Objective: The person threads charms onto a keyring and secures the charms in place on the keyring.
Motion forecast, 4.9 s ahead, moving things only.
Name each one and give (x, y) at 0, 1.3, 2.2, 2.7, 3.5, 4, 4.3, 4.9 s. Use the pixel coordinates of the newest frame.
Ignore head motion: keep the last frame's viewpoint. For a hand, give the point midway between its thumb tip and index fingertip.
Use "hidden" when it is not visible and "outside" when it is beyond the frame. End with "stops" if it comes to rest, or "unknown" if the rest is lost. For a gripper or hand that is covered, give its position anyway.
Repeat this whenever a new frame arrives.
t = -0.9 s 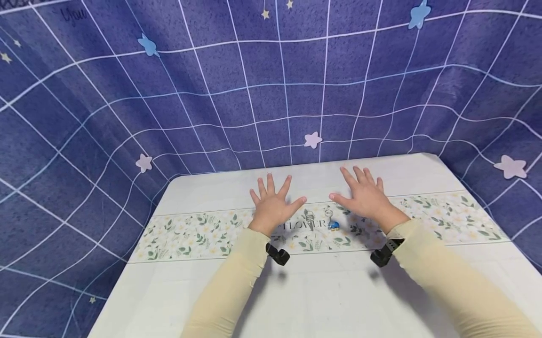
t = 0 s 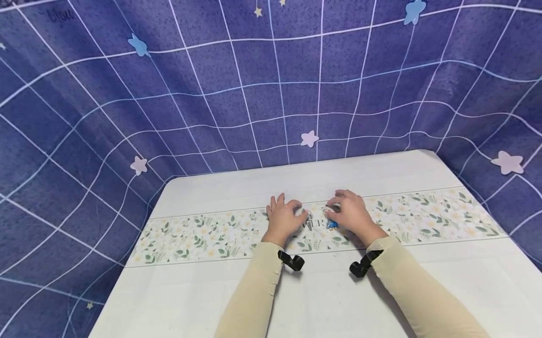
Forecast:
blue charm with ring: (332, 224) (332, 224) (329, 227) (329, 227) (329, 224) (325, 215) (323, 215) (322, 211)

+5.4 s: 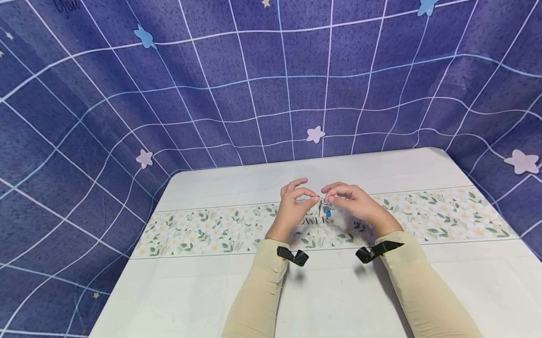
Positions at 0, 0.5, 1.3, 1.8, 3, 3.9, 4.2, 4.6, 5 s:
blue charm with ring: (328, 212) (326, 211) (325, 207) (322, 205) (317, 204) (318, 205) (320, 205) (322, 201) (322, 199)
right hand: (322, 200) (321, 201) (321, 197) (319, 195) (315, 198) (316, 196) (317, 195) (316, 192) (316, 191)

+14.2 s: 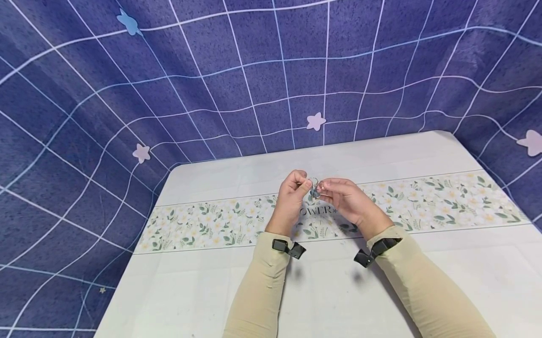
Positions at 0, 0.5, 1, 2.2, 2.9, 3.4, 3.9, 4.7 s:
right hand: (316, 186) (316, 186) (316, 185) (318, 186) (318, 188) (313, 190) (308, 197) (318, 189)

